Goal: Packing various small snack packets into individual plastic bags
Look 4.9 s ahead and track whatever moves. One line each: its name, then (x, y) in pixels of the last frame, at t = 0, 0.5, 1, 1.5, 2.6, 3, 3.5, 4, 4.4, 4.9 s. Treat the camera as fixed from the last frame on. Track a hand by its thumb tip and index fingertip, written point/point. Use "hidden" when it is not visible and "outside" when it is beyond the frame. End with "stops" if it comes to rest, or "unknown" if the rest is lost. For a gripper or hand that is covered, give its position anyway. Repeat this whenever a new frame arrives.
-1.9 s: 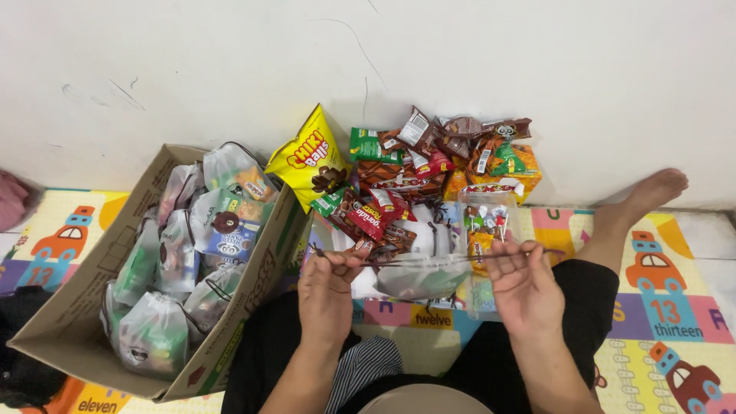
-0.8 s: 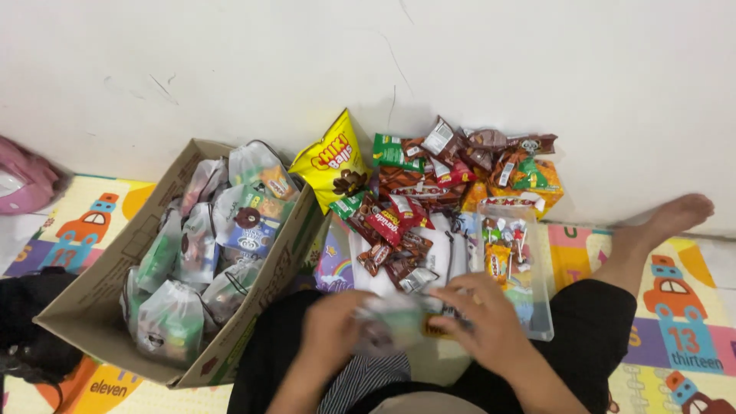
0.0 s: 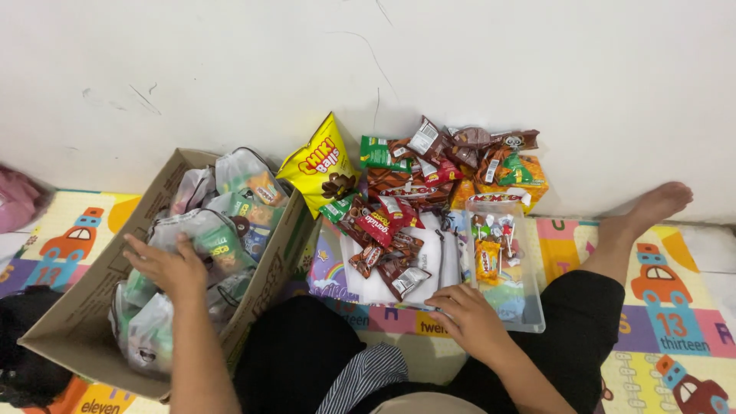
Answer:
frosted drawstring bag with brown bear print: hidden hidden (431, 259) (434, 285) (431, 317) (427, 317) (422, 315) (424, 316) (430, 313) (429, 307)
left hand: (179, 236)/(128, 235) (220, 238)/(182, 222) (397, 290)/(380, 240) (416, 284)/(399, 243) (417, 306)/(430, 285) (398, 325)/(399, 315) (401, 336)/(415, 335) (413, 321)/(421, 311) (398, 313)/(396, 305) (398, 295)/(391, 276)
right hand: (431, 316)/(426, 302) (440, 317)/(431, 286) (441, 306)/(436, 301) (468, 281)/(462, 276) (454, 304)/(451, 293) (437, 332)/(437, 321) (423, 330)/(427, 327) (428, 333)/(427, 331) (458, 319)/(459, 328) (476, 311)/(468, 302)

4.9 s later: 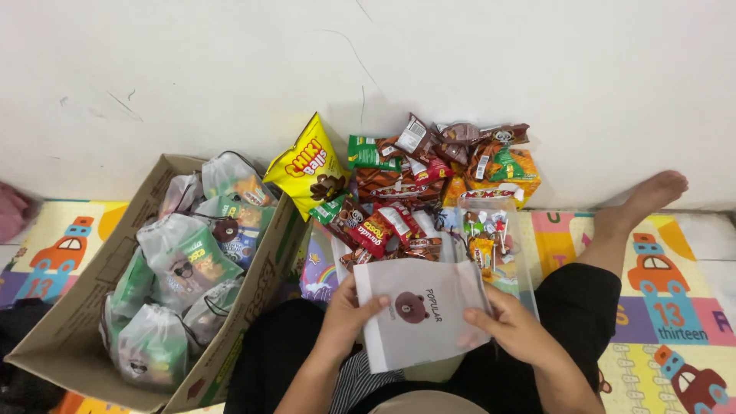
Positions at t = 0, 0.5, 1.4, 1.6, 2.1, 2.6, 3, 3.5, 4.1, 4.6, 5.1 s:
frosted drawstring bag with brown bear print: (420, 310) (395, 293) (349, 265) (370, 276) (365, 278) (431, 232) (442, 243) (418, 238) (406, 235) (401, 267) (407, 269)
red Garuda Rosta snack packet: (398, 221) (398, 221) (389, 222) (388, 220) (439, 220) (456, 276) (450, 304) (438, 309) (437, 299) (394, 281) (395, 278)
left hand: (388, 299)/(381, 279) (406, 338)/(412, 283) (337, 303)/(336, 266) (336, 308)/(339, 267) (330, 305)/(330, 259) (396, 273)/(395, 229) (413, 277)/(399, 232) (392, 279)/(400, 246) (418, 285)/(421, 260) (446, 310)/(464, 287) (458, 335)/(485, 307)
right hand: (467, 312)/(460, 303) (406, 346)/(396, 284) (407, 258)/(404, 238) (404, 251)/(393, 211) (447, 230)/(453, 212) (461, 291)/(503, 245) (450, 311)/(468, 295) (438, 320)/(451, 303) (434, 306)/(441, 280) (447, 307)/(445, 308) (468, 291)/(455, 286)

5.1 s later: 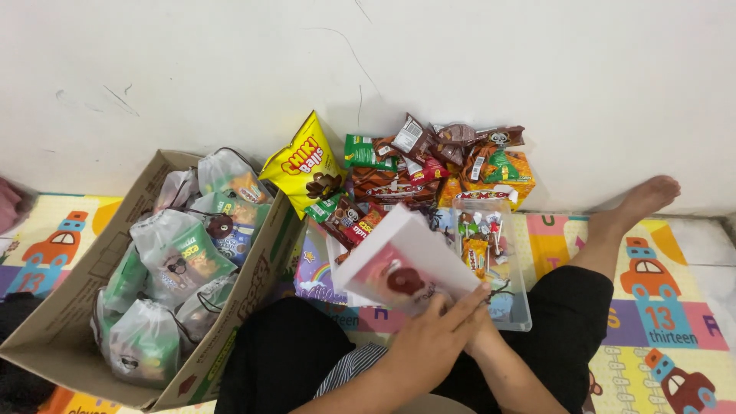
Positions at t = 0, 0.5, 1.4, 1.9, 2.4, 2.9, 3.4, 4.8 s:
frosted drawstring bag with brown bear print: (405, 267) (435, 268) (436, 284) (436, 286) (447, 261) (444, 259) (432, 282) (442, 274)
red Garuda Rosta snack packet: (393, 276) (428, 268) (438, 287) (428, 303) (437, 271) (437, 257) (421, 289) (420, 287)
left hand: (455, 334)/(483, 306) (390, 278)/(361, 242) (386, 257)/(402, 265) (395, 254)/(412, 263) (399, 284)/(413, 273) (387, 301)/(401, 249) (383, 253)/(406, 265) (379, 273)/(406, 269)
right hand: (465, 290)/(452, 285) (489, 274)/(460, 266) (464, 296)/(463, 283) (465, 297)/(455, 287) (471, 280)/(467, 256) (471, 281)/(466, 258) (466, 285)/(452, 279) (466, 303)/(455, 281)

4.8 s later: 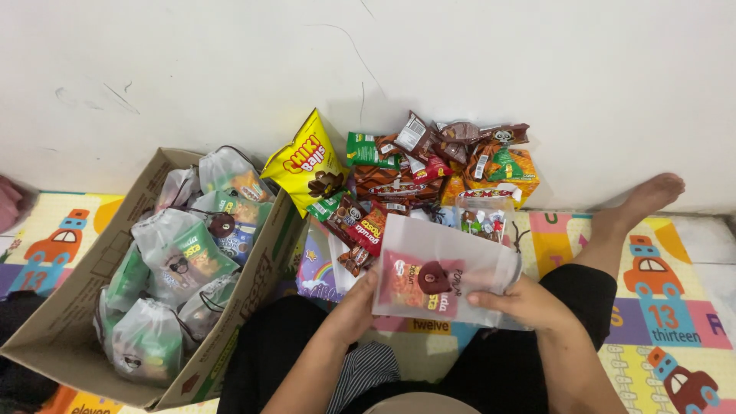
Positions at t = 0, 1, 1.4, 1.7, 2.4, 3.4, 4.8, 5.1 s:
frosted drawstring bag with brown bear print: (443, 271) (295, 265) (287, 289) (289, 292) (369, 282) (399, 290) (413, 293) (412, 291)
red Garuda Rosta snack packet: (421, 284) (276, 295) (265, 314) (266, 316) (346, 299) (370, 306) (393, 316) (394, 316)
brown panda snack packet: (346, 216) (346, 216) (340, 216) (349, 222) (452, 262) (415, 285) (378, 279) (374, 279)
red Garuda Rosta snack packet: (370, 228) (370, 228) (374, 219) (386, 221) (399, 226) stops
left hand: (380, 269)/(407, 265) (271, 298)/(277, 264) (259, 315)/(268, 280) (263, 318)/(271, 286) (341, 291)/(347, 277) (384, 315)/(389, 293) (391, 304)/(392, 292) (391, 304)/(389, 294)
right hand: (467, 300)/(456, 278) (398, 275)/(393, 253) (365, 248)/(332, 232) (370, 231)/(336, 221) (455, 266)/(479, 220) (426, 300)/(436, 273) (439, 315)/(432, 290) (463, 291)/(447, 283)

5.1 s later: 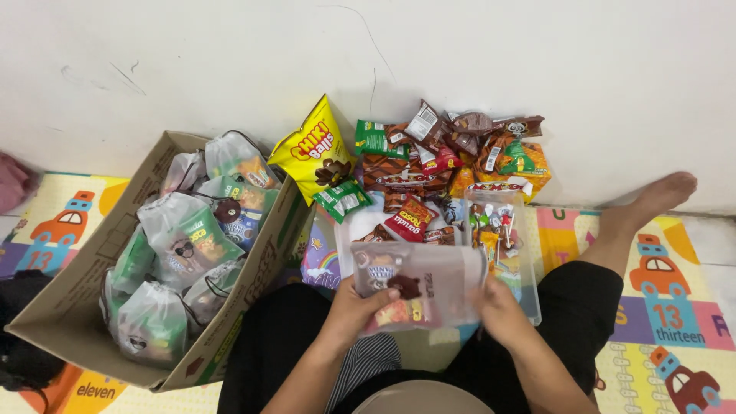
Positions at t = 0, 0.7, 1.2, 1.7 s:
frosted drawstring bag with brown bear print: (419, 285) (435, 286) (430, 285) (422, 263)
red Garuda Rosta snack packet: (400, 309) (414, 304) (414, 309) (398, 280)
brown panda snack packet: (383, 271) (400, 275) (397, 267) (390, 272)
left hand: (398, 297)/(395, 287) (413, 299)/(413, 280) (411, 293)/(409, 274) (403, 289)/(401, 271)
right hand: (470, 286)/(454, 277) (485, 269)/(478, 259) (490, 271)/(484, 255) (502, 268)/(497, 246)

